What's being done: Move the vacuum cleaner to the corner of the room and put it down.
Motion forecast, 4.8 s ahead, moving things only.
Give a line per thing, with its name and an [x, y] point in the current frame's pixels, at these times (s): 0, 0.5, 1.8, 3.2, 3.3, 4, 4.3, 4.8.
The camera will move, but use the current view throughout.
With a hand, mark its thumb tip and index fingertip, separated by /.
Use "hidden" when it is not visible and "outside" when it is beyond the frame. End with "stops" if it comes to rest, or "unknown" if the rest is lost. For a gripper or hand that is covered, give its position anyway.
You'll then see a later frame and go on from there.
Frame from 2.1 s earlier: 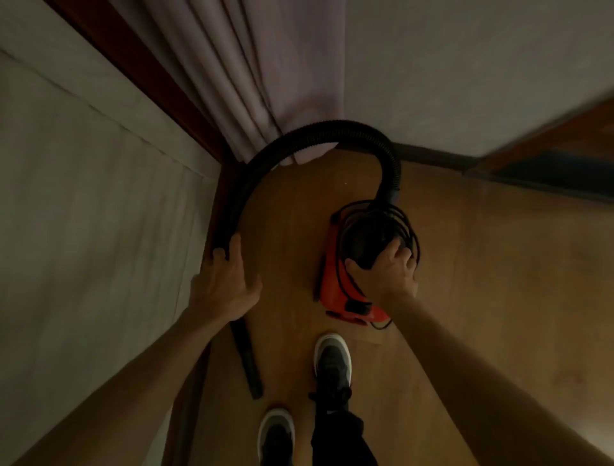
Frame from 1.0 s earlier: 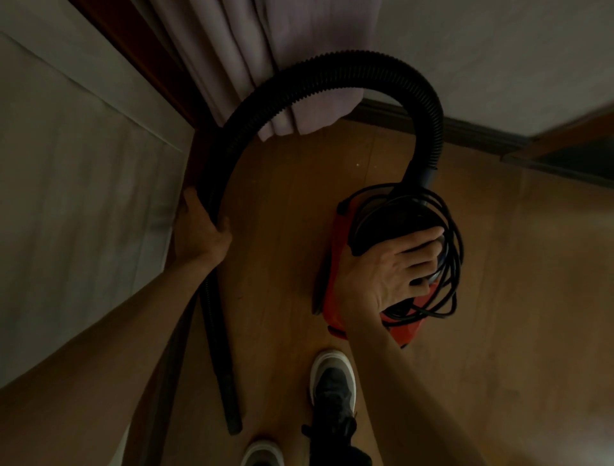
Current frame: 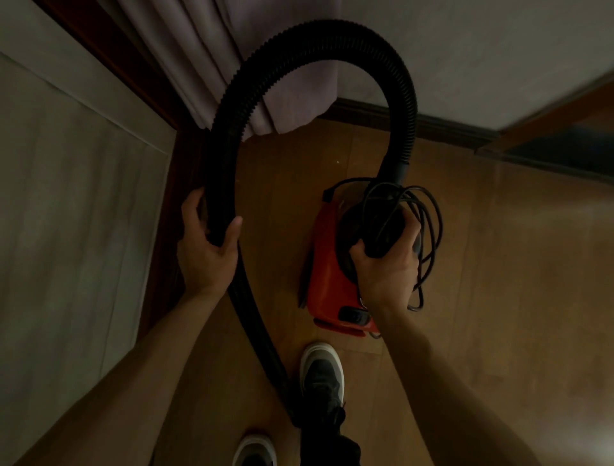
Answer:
left hand: [241, 214]/[205, 188] [246, 209]/[219, 182] unknown
right hand: [360, 239]/[404, 209] [371, 242]/[403, 223] unknown

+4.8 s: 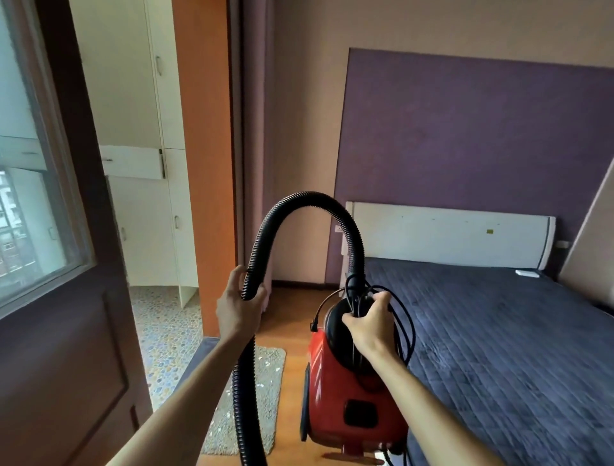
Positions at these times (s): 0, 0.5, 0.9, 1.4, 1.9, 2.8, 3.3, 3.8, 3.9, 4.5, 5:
red vacuum cleaner with black hose: [357, 377] [370, 316] [376, 285] [361, 264] [347, 243] [346, 222] [332, 218] [321, 212] [320, 212] [312, 213] [305, 226]
black power plug with cord: [314, 326] [338, 285] [349, 261] [339, 246] [331, 228] [331, 212] [318, 209] [308, 204] [306, 204] [299, 209] [290, 226]
left hand: [262, 286]/[249, 268] [300, 257]/[291, 245] [311, 239]/[302, 230] [312, 227]/[305, 219] [307, 213]/[302, 207] [310, 201]/[305, 198] [301, 201]/[297, 198] [292, 199]/[287, 196] [291, 199]/[286, 196] [284, 205]/[280, 203] [281, 224]/[276, 224]
right hand: [348, 313]/[369, 299] [361, 275]/[376, 264] [368, 255]/[379, 245] [355, 241]/[365, 234] [346, 224]/[353, 218] [341, 209]/[345, 203] [328, 207]/[332, 202] [317, 202]/[320, 197] [315, 202]/[318, 197] [303, 207]/[304, 202] [295, 224]/[294, 219]

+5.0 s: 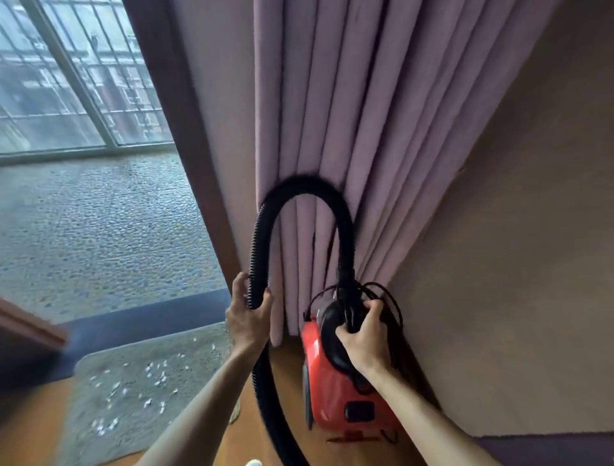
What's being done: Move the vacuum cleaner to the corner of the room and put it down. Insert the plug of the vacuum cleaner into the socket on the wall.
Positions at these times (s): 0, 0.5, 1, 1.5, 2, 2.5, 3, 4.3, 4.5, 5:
red vacuum cleaner with black hose: [350, 370] [307, 392] [287, 391] [277, 396] [279, 391] stops
black power plug with cord: [307, 315] [274, 353] [261, 360] [257, 367] [261, 363] stops
left hand: [267, 289]/[252, 275] [221, 347]/[204, 339] [213, 355]/[200, 349] [219, 362]/[208, 357] [222, 360]/[213, 354] [222, 363]/[214, 357] [224, 367]/[216, 361] [224, 381]/[209, 368] [221, 388]/[206, 376] [215, 397]/[197, 389]
right hand: [341, 326]/[359, 309] [295, 360]/[308, 344] [276, 368]/[285, 354] [269, 374]/[278, 363] [271, 373]/[279, 363] [272, 375]/[279, 365] [276, 374]/[285, 365] [259, 379]/[271, 345] [266, 388]/[279, 351] [267, 392]/[282, 355]

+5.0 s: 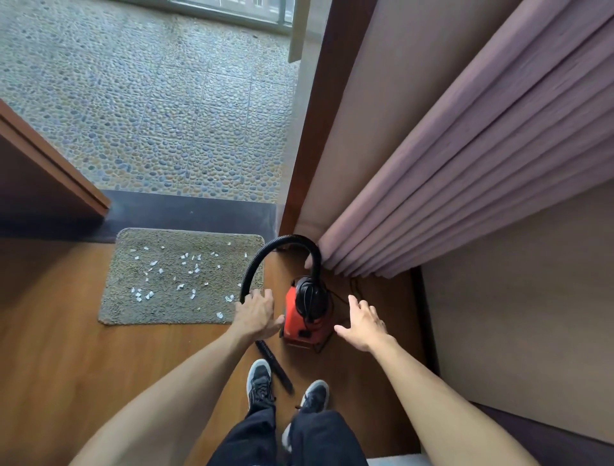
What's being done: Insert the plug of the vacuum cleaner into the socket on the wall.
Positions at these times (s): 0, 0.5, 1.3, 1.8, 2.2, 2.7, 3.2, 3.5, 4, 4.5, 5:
black power plug with cord: [294, 283] [294, 283] [294, 283] [294, 283] [294, 283] [294, 283] [294, 283] [294, 283] [291, 286] [287, 271] [288, 256]
left hand: [285, 315]/[266, 301] [292, 300]/[275, 288] [333, 295]/[316, 287] [329, 300]/[314, 294] [320, 300]/[308, 295] [323, 290]/[311, 286] [329, 290]/[320, 288] [324, 285]/[321, 283] [320, 282]/[321, 283] [322, 279]/[322, 281] [328, 280]/[325, 282]
right hand: [335, 325]/[352, 295] [340, 310]/[356, 283] [366, 290]/[370, 268] [356, 292]/[358, 273] [337, 285]/[338, 269] [322, 275]/[322, 263] [305, 267]/[302, 263] [298, 271]/[297, 270] [294, 281]/[294, 278] [290, 266]/[291, 270] [292, 257]/[293, 256]

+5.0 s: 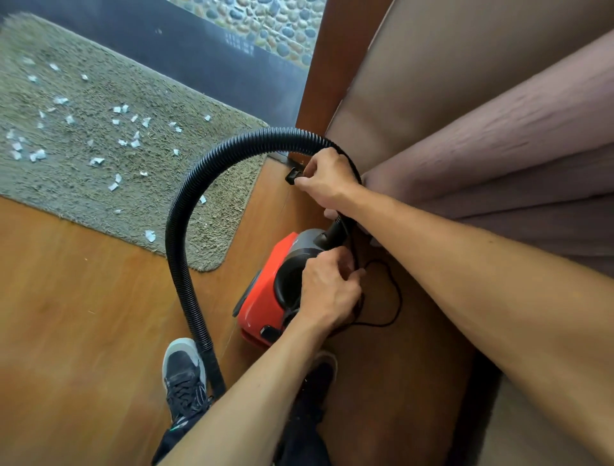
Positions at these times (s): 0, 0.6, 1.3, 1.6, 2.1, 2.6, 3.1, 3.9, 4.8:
black power plug with cord: [294, 176] [349, 84] outside hidden hidden hidden hidden hidden outside
left hand: [362, 268]/[353, 271] [303, 283]/[300, 287] [318, 311]/[302, 325] [436, 424]/[422, 455] outside outside unknown
right hand: [299, 179]/[304, 180] [343, 82]/[357, 102] outside/[593, 5] unknown

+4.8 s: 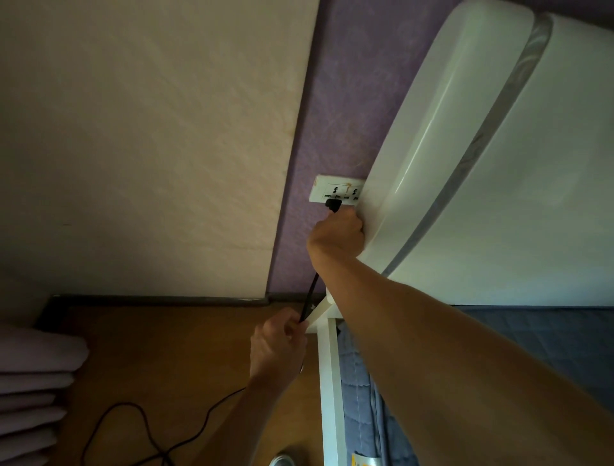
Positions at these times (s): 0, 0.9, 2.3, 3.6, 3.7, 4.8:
left hand: [304, 321]/[302, 329] [296, 308]/[295, 314] [115, 222]/[56, 166] unknown
right hand: [334, 219]/[345, 213] [329, 207]/[340, 201] [253, 209]/[265, 125] unknown

